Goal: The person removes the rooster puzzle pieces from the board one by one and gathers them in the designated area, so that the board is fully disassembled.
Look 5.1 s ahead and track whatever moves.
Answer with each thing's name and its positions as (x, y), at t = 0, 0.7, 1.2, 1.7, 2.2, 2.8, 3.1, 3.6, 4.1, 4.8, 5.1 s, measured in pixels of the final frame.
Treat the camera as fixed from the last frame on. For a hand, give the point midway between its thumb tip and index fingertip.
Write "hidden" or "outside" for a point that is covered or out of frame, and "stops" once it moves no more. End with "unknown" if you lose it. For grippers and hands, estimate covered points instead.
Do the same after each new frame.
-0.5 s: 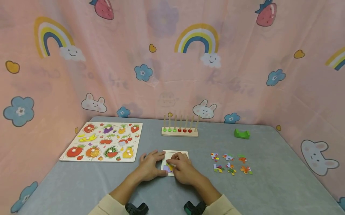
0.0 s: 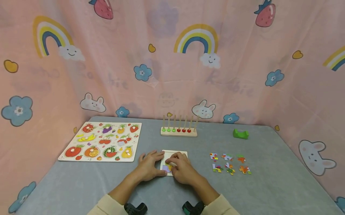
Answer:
purple corner jigsaw piece with yellow patch: (166, 168) (166, 168) (167, 168) (167, 168) (167, 168) (167, 168) (167, 168) (169, 166) (173, 165) (179, 166) (183, 166)
right hand: (174, 165) (174, 164) (175, 164) (174, 164) (174, 165) (171, 166) (171, 165) (174, 164) (177, 162) (183, 163) (187, 163)

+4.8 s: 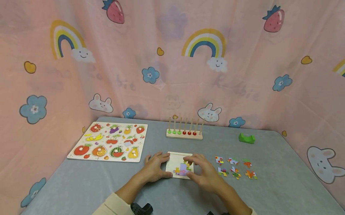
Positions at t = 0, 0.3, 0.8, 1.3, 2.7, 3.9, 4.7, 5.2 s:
purple corner jigsaw piece with yellow patch: (184, 168) (189, 168) (198, 170) (207, 172) (226, 182) (225, 185) stops
right hand: (189, 165) (193, 165) (201, 166) (210, 169) (228, 178) (228, 180) (228, 171) (222, 165)

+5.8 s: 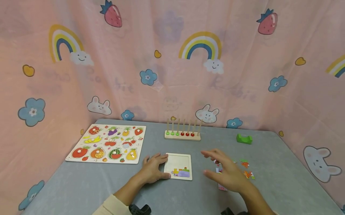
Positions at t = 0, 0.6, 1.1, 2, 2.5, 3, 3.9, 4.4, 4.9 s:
right hand: (206, 160) (196, 156) (189, 157) (185, 165) (184, 167) (184, 171) stops

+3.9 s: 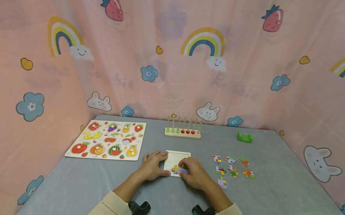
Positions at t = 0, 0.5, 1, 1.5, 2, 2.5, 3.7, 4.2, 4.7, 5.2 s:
purple and yellow edge jigsaw piece: (177, 170) (177, 170) (176, 170) (176, 171) (177, 169) (181, 167) (192, 170) (200, 172) (206, 173) (214, 175)
right hand: (184, 169) (184, 170) (183, 170) (183, 171) (183, 169) (186, 167) (197, 169) (205, 170) (211, 173) (218, 174)

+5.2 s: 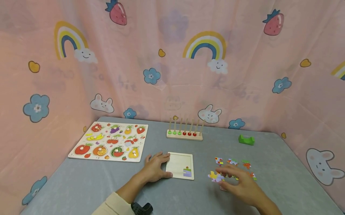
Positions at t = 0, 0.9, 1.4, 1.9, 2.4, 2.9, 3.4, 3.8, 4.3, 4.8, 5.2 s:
purple and yellow edge jigsaw piece: (216, 177) (230, 181) (239, 185) (242, 185) (242, 188) stops
right hand: (220, 176) (235, 180) (244, 182) (246, 183) (245, 186) (243, 186) (247, 180) (245, 177) (236, 171) (220, 166) (210, 163)

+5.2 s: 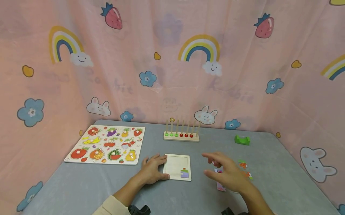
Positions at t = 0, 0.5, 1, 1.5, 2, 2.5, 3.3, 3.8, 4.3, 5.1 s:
right hand: (206, 162) (195, 160) (190, 160) (189, 163) (189, 166) (188, 170) (187, 172) (188, 172) (188, 172) (188, 175)

